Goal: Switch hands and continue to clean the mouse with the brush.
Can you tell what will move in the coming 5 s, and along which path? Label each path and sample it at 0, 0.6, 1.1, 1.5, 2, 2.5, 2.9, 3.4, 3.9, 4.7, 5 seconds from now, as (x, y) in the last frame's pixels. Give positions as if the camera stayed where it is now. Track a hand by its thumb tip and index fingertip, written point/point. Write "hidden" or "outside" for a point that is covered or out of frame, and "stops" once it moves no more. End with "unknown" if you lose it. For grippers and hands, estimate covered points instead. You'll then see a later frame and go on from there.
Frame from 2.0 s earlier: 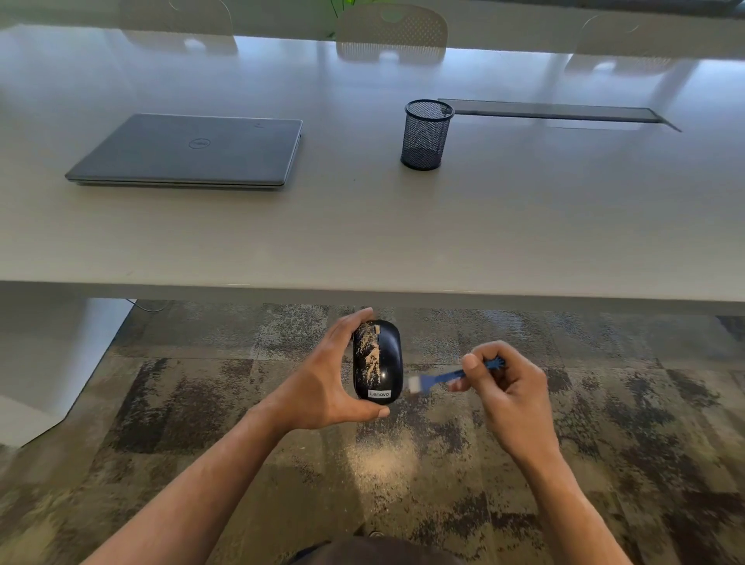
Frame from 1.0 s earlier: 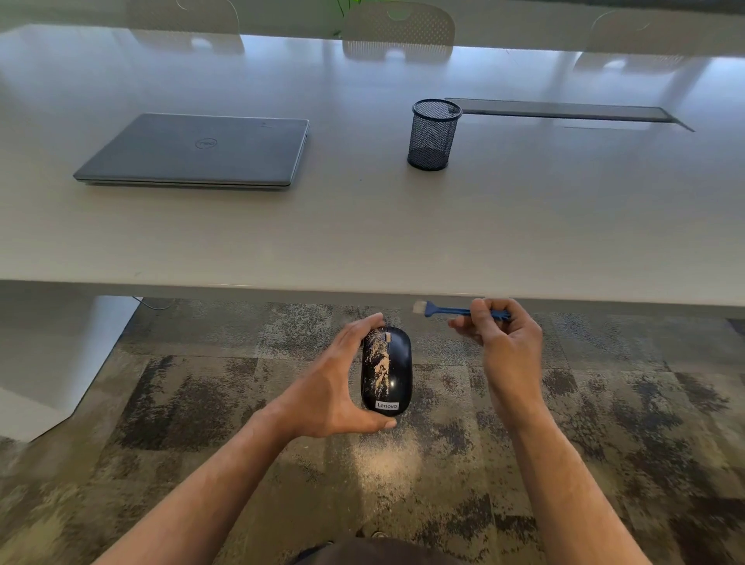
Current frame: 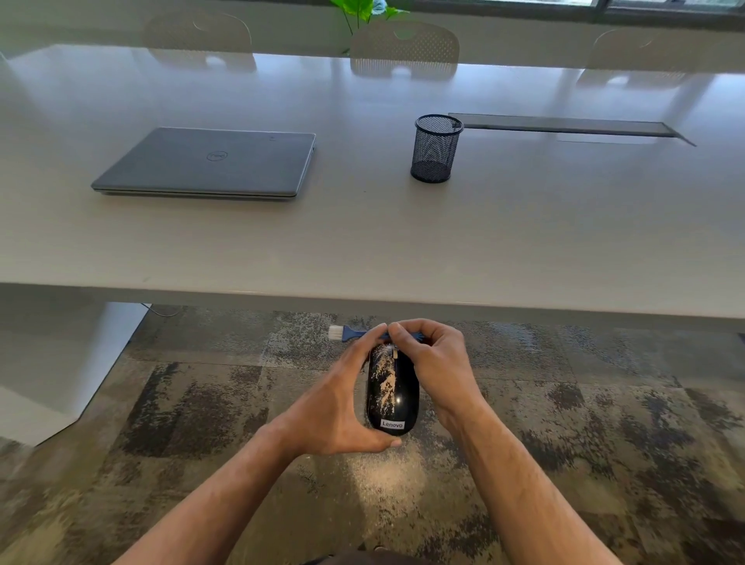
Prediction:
black Lenovo mouse: (392, 389) (392, 386) (398, 387) (396, 389) (394, 392) (389, 388) (387, 389) (385, 393) (384, 390) (382, 375) (368, 373)
small blue brush: (372, 335) (370, 333) (376, 335) (374, 338) (372, 342) (342, 321) (344, 334) (349, 345) (349, 352) (347, 380) (313, 370)
left hand: (405, 442)/(387, 324) (403, 442)/(382, 326) (405, 440)/(384, 330) (405, 443)/(382, 331) (405, 451)/(383, 333) (355, 351)/(357, 319) (353, 341)/(359, 327) (353, 347)/(354, 352) (355, 348)/(356, 339) (341, 376)/(334, 368) (308, 366)/(301, 365)
right hand: (392, 325)/(386, 330) (407, 337)/(399, 330) (401, 416)/(409, 343) (401, 413)/(406, 347) (401, 412)/(405, 348) (393, 411)/(400, 347) (392, 413)/(399, 349) (389, 416)/(396, 352) (389, 414)/(398, 351) (384, 397)/(392, 339) (370, 397)/(379, 338)

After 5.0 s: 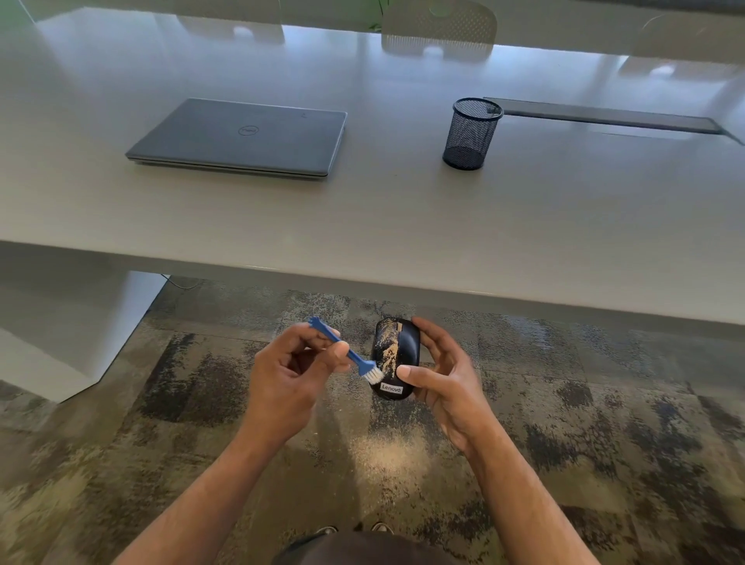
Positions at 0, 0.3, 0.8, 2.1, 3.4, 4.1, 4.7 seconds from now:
black Lenovo mouse: (396, 358) (383, 354) (364, 349) (328, 341) (312, 351) stops
small blue brush: (346, 351) (313, 346) (293, 358) (264, 374) (248, 356) (252, 349) (249, 357)
left hand: (342, 346)/(334, 345) (309, 347)/(304, 339) (292, 362)/(287, 354) (262, 379)/(254, 368) (245, 352)/(240, 347) (248, 343)/(241, 338) (248, 350)/(241, 344)
right hand: (399, 381)/(408, 324) (385, 374)/(397, 320) (364, 366)/(382, 316) (327, 354)/(350, 310) (312, 369)/(331, 317) (306, 368)/(327, 316) (306, 368)/(327, 316)

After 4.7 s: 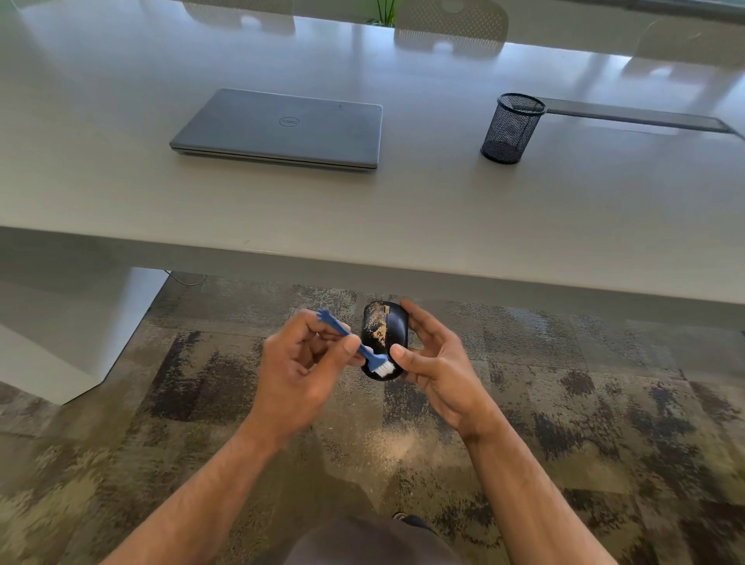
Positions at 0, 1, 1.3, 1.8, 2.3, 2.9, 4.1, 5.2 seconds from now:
black Lenovo mouse: (384, 340) (385, 356) (386, 358) (381, 356) (388, 355) (390, 363) (381, 368) (382, 366)
small blue brush: (355, 344) (360, 327) (330, 314) (363, 324) (355, 313) (345, 316) (350, 322) (356, 308)
left hand: (354, 336)/(346, 330) (359, 319)/(351, 317) (331, 308)/(323, 308) (360, 317)/(353, 314) (357, 306)/(348, 304) (350, 311)/(344, 308) (349, 313)/(341, 310) (356, 300)/(346, 296)
right hand: (389, 356)/(398, 305) (389, 372)/(401, 319) (390, 374)/(402, 321) (385, 372)/(398, 319) (389, 371)/(402, 318) (395, 381)/(406, 324) (385, 386)/(399, 329) (386, 386)/(399, 328)

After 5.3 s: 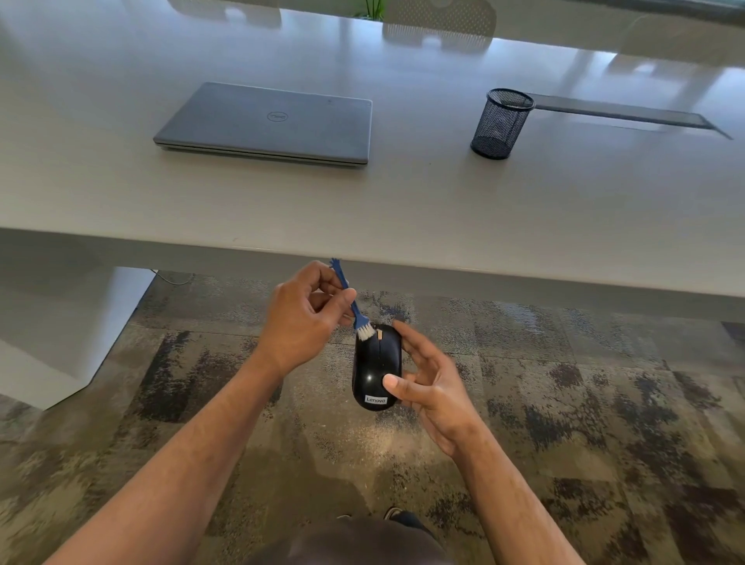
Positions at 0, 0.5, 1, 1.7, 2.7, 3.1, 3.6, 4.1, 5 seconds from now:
black Lenovo mouse: (377, 367) (387, 366) (384, 369) (382, 371) (373, 379) (369, 381) (369, 379) (372, 382) (380, 383)
small blue brush: (352, 301) (334, 296) (347, 297) (358, 315) (372, 303) (373, 302) (375, 303) (359, 297) (360, 304)
left hand: (350, 293)/(341, 289) (331, 287)/(324, 285) (343, 290)/(337, 287) (356, 301)/(349, 301) (378, 294)/(373, 288) (375, 293)/(372, 289) (378, 293)/(375, 288) (364, 290)/(362, 285) (365, 298)/(364, 294)
right hand: (381, 386)/(392, 327) (394, 386)/(402, 326) (390, 390)/(396, 328) (390, 392)/(395, 330) (379, 400)/(386, 336) (375, 402)/(383, 337) (373, 402)/(383, 336) (377, 404)/(385, 339) (386, 406)/(391, 341)

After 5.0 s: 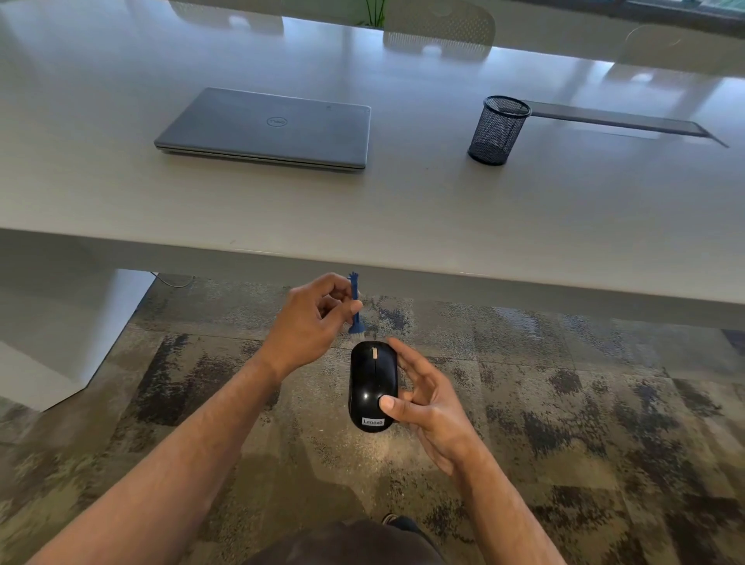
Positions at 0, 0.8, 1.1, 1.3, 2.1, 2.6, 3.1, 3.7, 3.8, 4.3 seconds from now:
black Lenovo mouse: (374, 386) (376, 375) (381, 370) (384, 365) (393, 364) (399, 370) (397, 376) (397, 379) (387, 386) (392, 379)
small blue brush: (355, 306) (341, 304) (324, 330) (318, 352) (322, 330) (335, 340) (324, 320) (346, 315) (357, 315) (349, 311)
left hand: (360, 300)/(359, 297) (341, 297)/(337, 291) (319, 324)/(317, 317) (316, 347)/(314, 342) (318, 332)/(315, 325) (329, 334)/(326, 328) (319, 319)/(314, 315) (343, 310)/(339, 306) (352, 310)/(349, 305) (346, 308)/(344, 302)
right hand: (380, 409)/(386, 344) (382, 395)/(390, 335) (386, 388)/(396, 332) (389, 384)/(397, 330) (403, 384)/(405, 329) (408, 387)/(409, 332) (406, 394)/(404, 336) (404, 400)/(401, 338) (398, 407)/(393, 341) (401, 398)/(397, 335)

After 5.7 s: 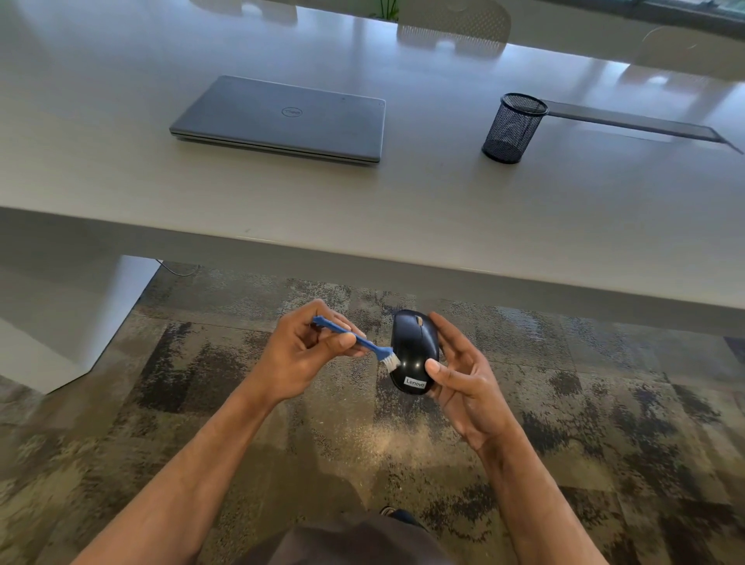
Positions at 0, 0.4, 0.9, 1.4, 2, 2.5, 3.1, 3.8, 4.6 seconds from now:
black Lenovo mouse: (414, 352) (412, 353) (417, 352) (417, 352) (418, 350) (405, 362) (407, 361) (415, 363) (422, 338)
small blue brush: (356, 340) (354, 316) (349, 335) (353, 325) (363, 334) (361, 307) (348, 320) (355, 311) (372, 327)
left hand: (356, 335)/(354, 330) (356, 315)/(351, 312) (345, 332)/(343, 328) (352, 328)/(346, 328) (357, 330)/(356, 327) (358, 308)/(356, 302) (346, 316)/(343, 314) (352, 311)/(347, 308) (374, 330)/(369, 326)
right hand: (424, 372)/(426, 318) (420, 373)/(422, 320) (429, 370)/(427, 318) (428, 369)/(428, 318) (428, 368)/(429, 315) (417, 380)/(416, 324) (419, 378)/(416, 320) (426, 380)/(423, 324) (430, 357)/(434, 308)

